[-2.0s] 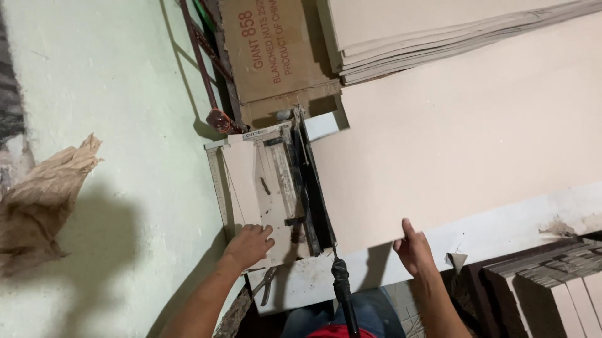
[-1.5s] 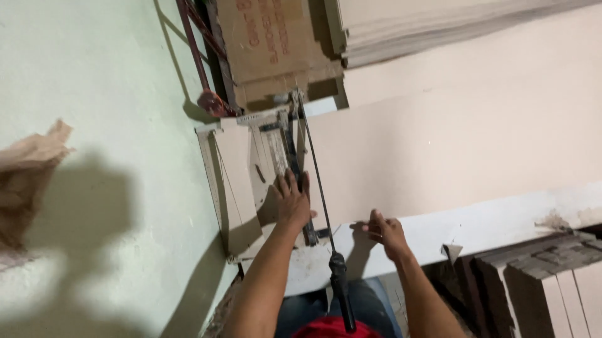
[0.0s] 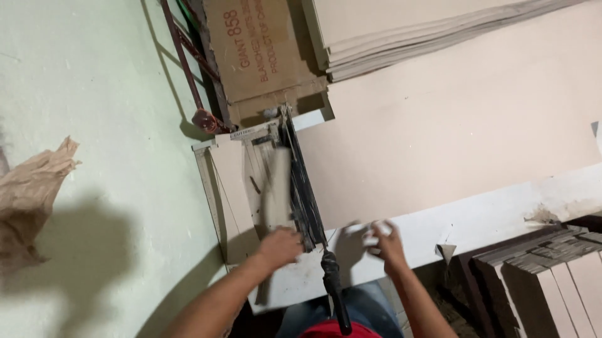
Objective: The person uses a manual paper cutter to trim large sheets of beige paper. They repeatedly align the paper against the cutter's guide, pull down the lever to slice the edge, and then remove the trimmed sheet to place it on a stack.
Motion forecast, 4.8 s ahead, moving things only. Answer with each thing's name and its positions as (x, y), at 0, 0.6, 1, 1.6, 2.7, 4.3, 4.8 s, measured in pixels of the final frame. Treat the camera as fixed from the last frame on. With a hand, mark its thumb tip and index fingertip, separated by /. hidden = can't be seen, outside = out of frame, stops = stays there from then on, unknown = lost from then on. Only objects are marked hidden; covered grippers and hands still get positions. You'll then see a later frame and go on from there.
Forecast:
large beige paper sheet: (447, 150) (432, 155) (428, 150) (428, 150) (440, 159) (428, 149) (432, 165)
narrow beige paper strip: (279, 191) (235, 198) (235, 198) (235, 198) hidden hidden hidden
narrow beige paper strip: hidden hidden hidden (301, 182) (236, 191) (237, 196) hidden
narrow beige paper strip: hidden hidden hidden hidden hidden (298, 184) (238, 193)
left hand: (286, 252)/(287, 252) (297, 223)/(292, 197) (306, 220)/(292, 185) (305, 219)/(295, 179) (254, 243)/(263, 235) (314, 236)/(307, 242) (263, 238)/(262, 239)
right hand: (373, 224)/(379, 226) (364, 217)/(360, 230) (344, 226)/(349, 235) (327, 276)/(334, 249) (389, 219)/(391, 229) (359, 237)/(357, 240) (395, 224)/(398, 232)

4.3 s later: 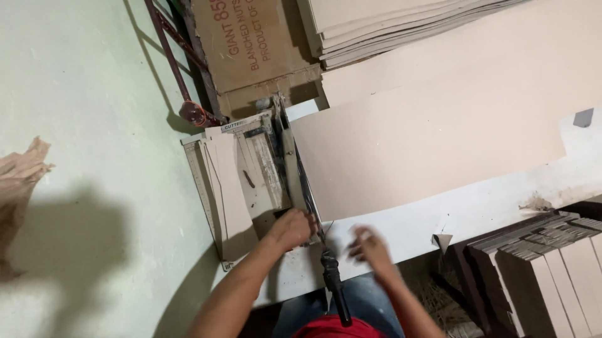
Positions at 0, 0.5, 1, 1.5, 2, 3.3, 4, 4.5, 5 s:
large beige paper sheet: (428, 139) (431, 155) (420, 142) (420, 142) (420, 142) (403, 151) (409, 144) stops
paper cutter blade lever with black handle: (328, 256) (328, 256) (328, 256) (328, 243) (328, 258) (328, 258) (327, 257) (329, 247) (331, 258)
narrow beige paper strip: (293, 177) (232, 188) (233, 190) (233, 190) (233, 190) hidden hidden hidden hidden
narrow beige paper strip: hidden hidden hidden (297, 170) (290, 180) (227, 193) stops
narrow beige paper strip: hidden hidden hidden hidden hidden hidden hidden (298, 176) (282, 185)
left hand: (311, 230)/(304, 235) (259, 233)/(258, 234) (306, 213)/(289, 183) (306, 215)/(292, 175) (295, 229)/(298, 238) (303, 210)/(290, 177) (306, 216)/(291, 178) (304, 216)/(291, 177) (303, 237)/(305, 239)
right hand: (358, 231)/(355, 233) (392, 215)/(396, 223) (357, 212)/(356, 225) (333, 265)/(333, 238) (347, 247)/(338, 242) (370, 215)/(362, 223) (320, 279)/(329, 243) (331, 269)/(331, 239) (358, 235)/(353, 238)

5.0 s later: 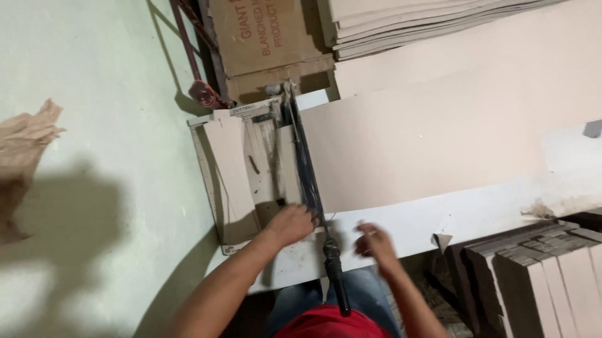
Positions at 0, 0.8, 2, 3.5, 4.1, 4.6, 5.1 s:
large beige paper sheet: (420, 141) (410, 143) (412, 137) (412, 137) (412, 137) (497, 198) (502, 185)
paper cutter blade lever with black handle: (331, 247) (331, 247) (331, 247) (332, 234) (332, 245) stops
narrow beige paper strip: (289, 171) (258, 169) (258, 169) hidden hidden hidden hidden
narrow beige paper strip: hidden hidden (295, 171) (260, 167) hidden hidden hidden
narrow beige paper strip: hidden hidden hidden (306, 157) (260, 170) stops
left hand: (306, 224)/(308, 226) (311, 198)/(299, 164) (309, 221)/(306, 227) (313, 204)/(300, 162) (284, 231)/(287, 235) (273, 216)/(276, 204) (288, 233)/(287, 220)
right hand: (363, 225)/(356, 229) (371, 199)/(369, 208) (369, 213)/(373, 216) (331, 255)/(334, 226) (397, 200)/(404, 205) (558, 256)/(556, 259) (556, 112)/(566, 81)

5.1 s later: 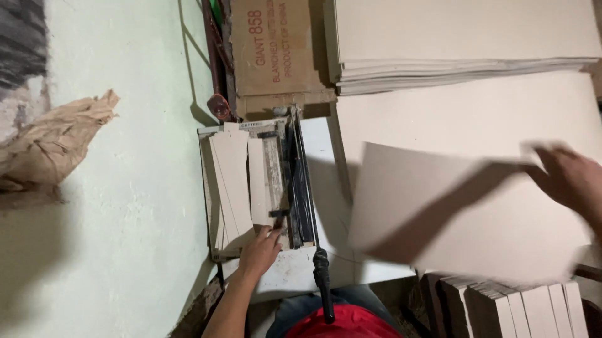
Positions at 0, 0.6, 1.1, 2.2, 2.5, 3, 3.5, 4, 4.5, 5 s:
large beige paper sheet: (470, 214) (424, 186) (398, 182) (386, 169) (386, 169) (386, 169) (386, 169) (390, 184) (374, 173) (375, 172)
narrow beige paper strip: hidden hidden hidden hidden hidden (302, 179) (281, 191) (261, 182) stops
left hand: (279, 243)/(279, 231) (282, 263)/(279, 252) (292, 241)/(291, 231) (299, 217)/(292, 186) (300, 219)/(294, 180) (302, 220)/(296, 179) (290, 242)/(293, 245) (258, 185)/(219, 164) (247, 174)/(219, 153) (258, 177)/(230, 155)
right hand: (511, 157)/(519, 133) (398, 234)/(401, 243) (368, 235)/(365, 244) (338, 235)/(337, 237) (308, 282)/(324, 245) (319, 274)/(323, 246) (358, 232)/(359, 237) (381, 232)/(385, 243) (356, 221)/(351, 230) (353, 220)/(349, 228)

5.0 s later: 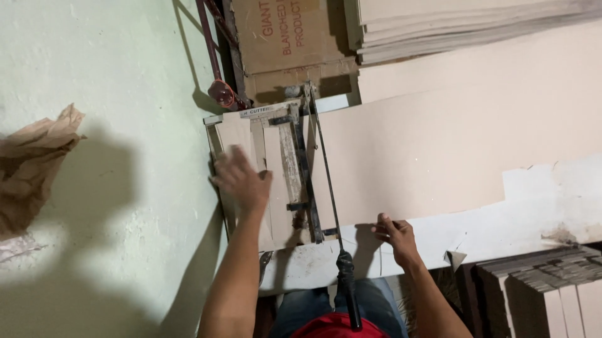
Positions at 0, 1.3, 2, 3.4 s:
paper cutter blade lever with black handle: (344, 260) (340, 249) (342, 258) (343, 248)
narrow beige paper strip: hidden (321, 173) (271, 181) (278, 175)
left hand: (271, 173)/(238, 150) (323, 214)/(313, 168) (288, 236)/(288, 241) (324, 214)/(314, 170)
right hand: (381, 214)/(376, 222) (342, 272)/(346, 241) (394, 219)/(405, 223) (337, 266)/(346, 239)

